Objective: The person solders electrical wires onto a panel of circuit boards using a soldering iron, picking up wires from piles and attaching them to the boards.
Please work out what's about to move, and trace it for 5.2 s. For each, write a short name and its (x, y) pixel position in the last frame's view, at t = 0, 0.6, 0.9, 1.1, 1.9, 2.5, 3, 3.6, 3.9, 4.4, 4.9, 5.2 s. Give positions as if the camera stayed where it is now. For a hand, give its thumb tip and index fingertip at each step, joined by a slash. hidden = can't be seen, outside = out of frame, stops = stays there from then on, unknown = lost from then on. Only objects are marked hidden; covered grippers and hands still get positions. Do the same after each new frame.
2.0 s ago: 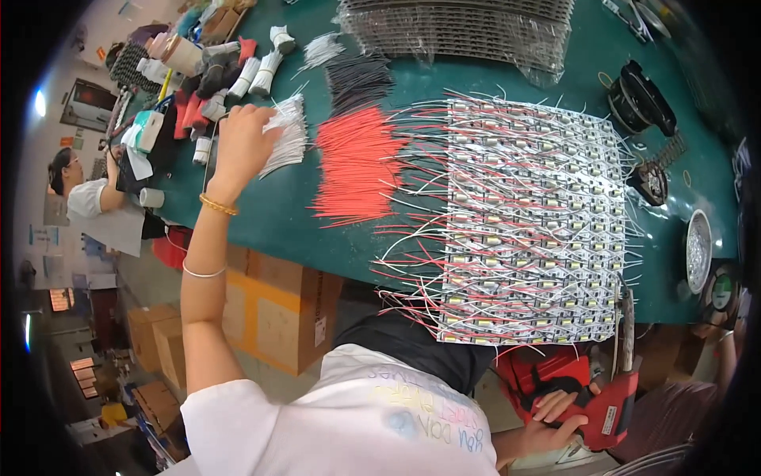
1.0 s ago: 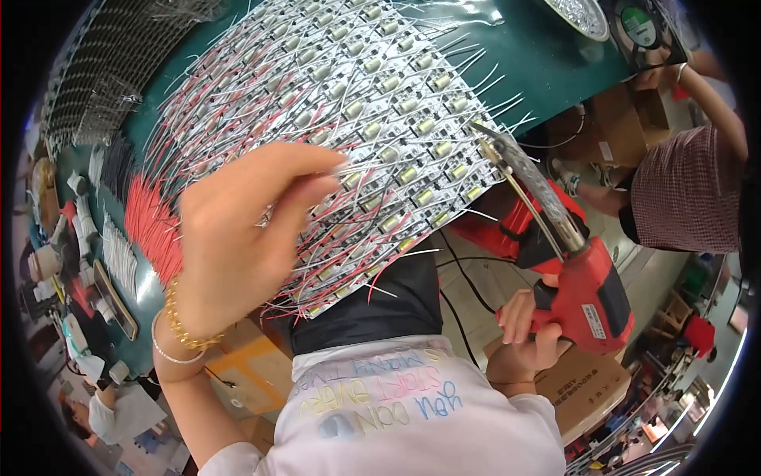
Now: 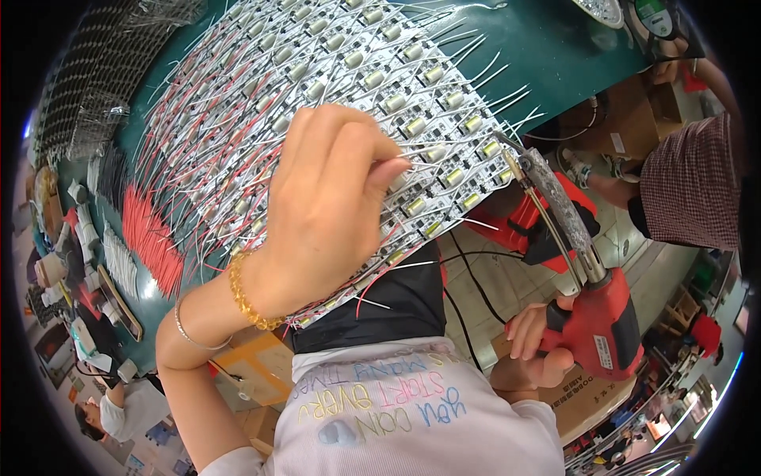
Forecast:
red soldering gun: (599, 319) (571, 313) (576, 319) (580, 319) (586, 340) (574, 330) (592, 344) (574, 340) (571, 339) (574, 339) (590, 341) (613, 310)
small bunch of white wires: (414, 151) (401, 169) (405, 168) (406, 168) (433, 195) (427, 188) (434, 187) (450, 209) (441, 207) (449, 205) (447, 205) hidden
left hand: (399, 167)/(392, 163) (382, 182)/(374, 187) (387, 180)/(380, 185) (381, 176)/(378, 180) (405, 199)/(404, 205) (410, 196)/(408, 204) (404, 188)/(405, 197) (428, 215)/(428, 218) (419, 213)/(420, 219) (426, 213)/(426, 216) (421, 211)/(423, 217) (358, 192)/(350, 188)
right hand: (569, 372)/(552, 289) (524, 356)/(518, 341) (529, 373)/(530, 308) (542, 388)/(535, 296) (566, 391)/(560, 303) (525, 386)/(536, 326) (561, 401)/(553, 309) (530, 384)/(522, 345) (535, 397)/(531, 330) (526, 391)/(527, 330) (563, 381)/(552, 307) (556, 319)/(571, 259)

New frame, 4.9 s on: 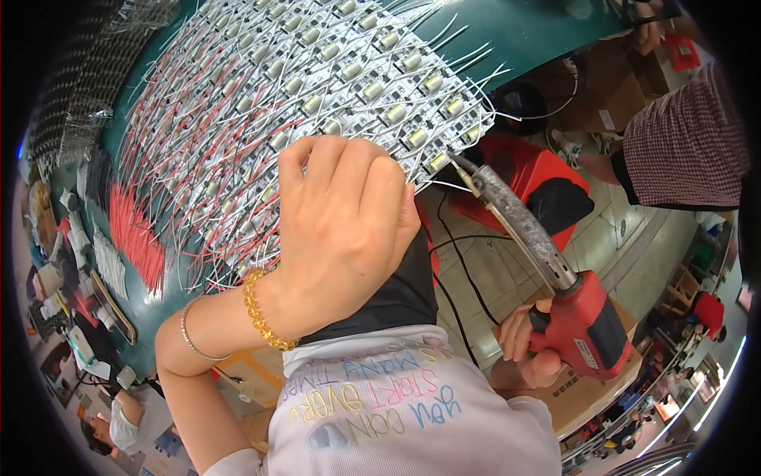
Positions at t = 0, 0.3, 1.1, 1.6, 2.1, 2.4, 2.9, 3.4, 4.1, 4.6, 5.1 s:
red soldering gun: (585, 320) (608, 284) (548, 188) (546, 172) (539, 169) (541, 169) (539, 169) (544, 163) hidden outside outside
left hand: (392, 189)/(391, 193) (320, 169)/(308, 163) (237, 58)/(226, 63) outside outside outside outside outside outside outside outside
right hand: (558, 364)/(542, 286) (545, 296)/(557, 232) (477, 171)/(478, 155) (480, 159)/(482, 150) (473, 149)/(472, 148) (473, 148)/(468, 146) (476, 149)/(473, 140) (478, 149)/(479, 137) outside outside outside

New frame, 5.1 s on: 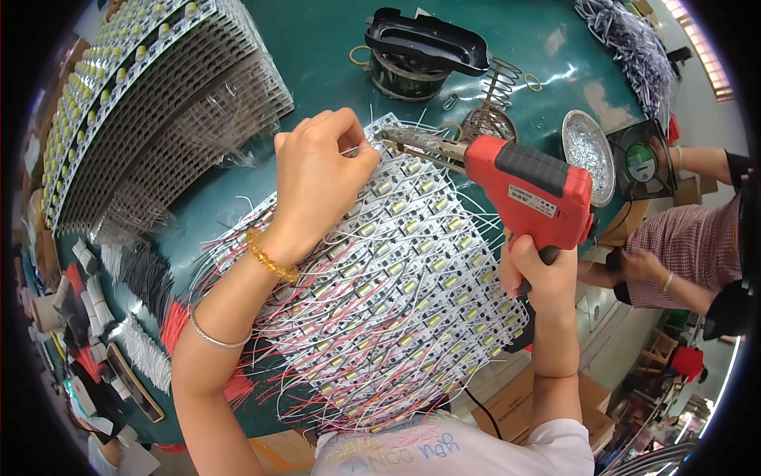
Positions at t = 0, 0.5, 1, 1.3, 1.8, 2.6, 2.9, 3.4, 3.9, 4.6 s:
red soldering gun: (523, 190) (557, 193) (623, 254) (621, 268) (616, 279) (629, 316) (649, 306) (578, 220) (587, 220) (607, 241)
small bunch of white wires: hidden hidden hidden hidden (123, 317) (228, 160) (407, 143) (376, 157) (367, 141) (383, 138)
left hand: (358, 147)/(348, 143) (358, 146)/(348, 142) (159, 283)/(148, 274) (151, 340)/(146, 340) (127, 330)/(127, 333) (198, 180)/(201, 173) (396, 142)/(383, 140) (381, 154)/(365, 159) (372, 145)/(358, 146) (377, 138)/(371, 145)
right hand: (508, 237)/(503, 213) (540, 239)/(523, 205) (609, 276)/(599, 236) (602, 289)/(594, 249) (594, 300)/(589, 265) (606, 341)/(599, 293) (617, 344)/(628, 270) (570, 270)/(548, 219) (586, 271)/(548, 220) (591, 285)/(563, 234)

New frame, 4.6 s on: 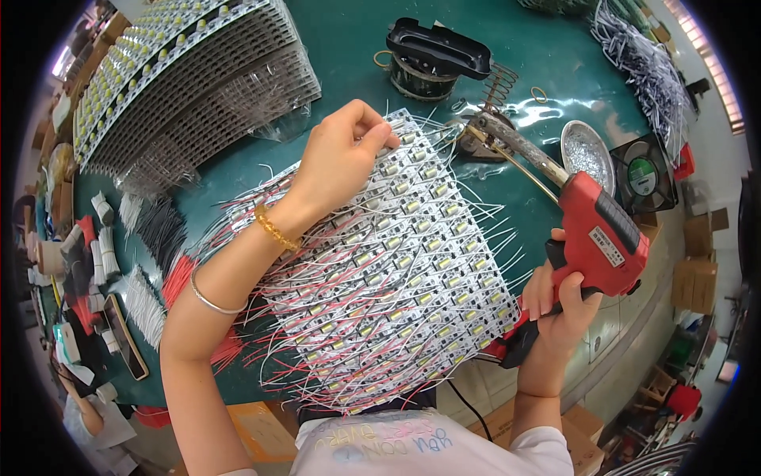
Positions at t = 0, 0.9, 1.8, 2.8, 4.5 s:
red soldering gun: (597, 231) (596, 234) (556, 204) (537, 213) (550, 240)
small bunch of white wires: (391, 129) (390, 122) (387, 145) (391, 145) (391, 168)
left hand: (386, 127)/(381, 134) (387, 121)/(386, 134) (388, 145)/(376, 150) (383, 144)/(374, 153) (393, 165)/(383, 173)
right hand: (580, 272)/(554, 226) (580, 272)/(554, 229) (535, 246)/(529, 234) (507, 260)/(517, 227) (520, 287)/(529, 246)

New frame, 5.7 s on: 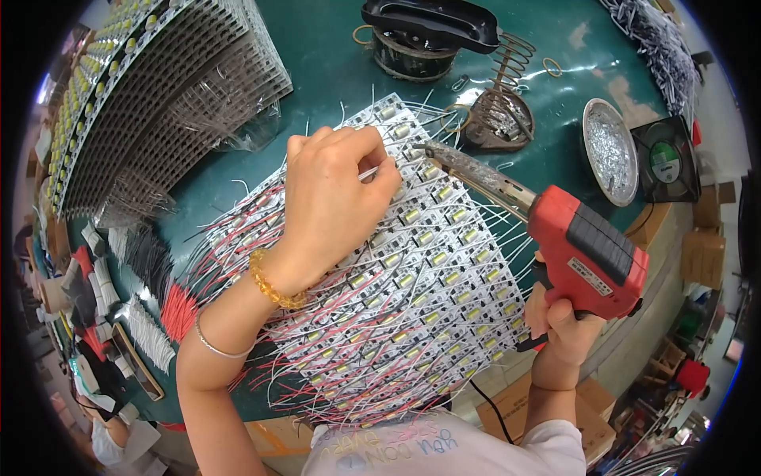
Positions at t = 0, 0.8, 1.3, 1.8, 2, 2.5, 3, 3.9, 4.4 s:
red soldering gun: (581, 250) (589, 271) (579, 267) (582, 266) (578, 264) (585, 267) (657, 253) (578, 255) (596, 276)
small bunch of white wires: (383, 168) (405, 182) (405, 182) (404, 183) (404, 183) (394, 181) (384, 180) (402, 179) (403, 180)
left hand: (385, 163)/(373, 174) (405, 182)/(392, 190) stops
right hand: (543, 308)/(547, 253) (555, 326)/(556, 286) (533, 325)/(547, 282) (537, 323)/(552, 276) (535, 324)/(548, 276) (543, 329)/(557, 270) (638, 295)/(639, 261) (552, 316)/(556, 246) (580, 334)/(562, 268)

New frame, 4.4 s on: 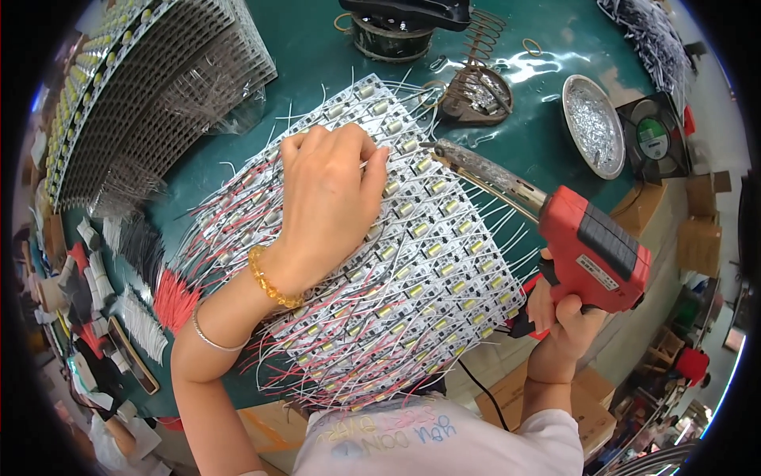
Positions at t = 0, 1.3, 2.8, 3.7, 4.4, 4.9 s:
red soldering gun: (589, 246) (571, 270) (607, 295) (583, 302) (610, 299) (607, 282)
small bunch of white wires: (388, 155) (399, 178) (422, 190) hidden hidden hidden
left hand: (382, 156)/(367, 162) (397, 178)/(385, 182) (414, 201)/(409, 200) unknown
right hand: (575, 305)/(554, 242) (523, 326)/(541, 277) (596, 346)/(565, 283) (535, 348)/(541, 290) (595, 336)/(578, 280) (592, 311)/(578, 265)

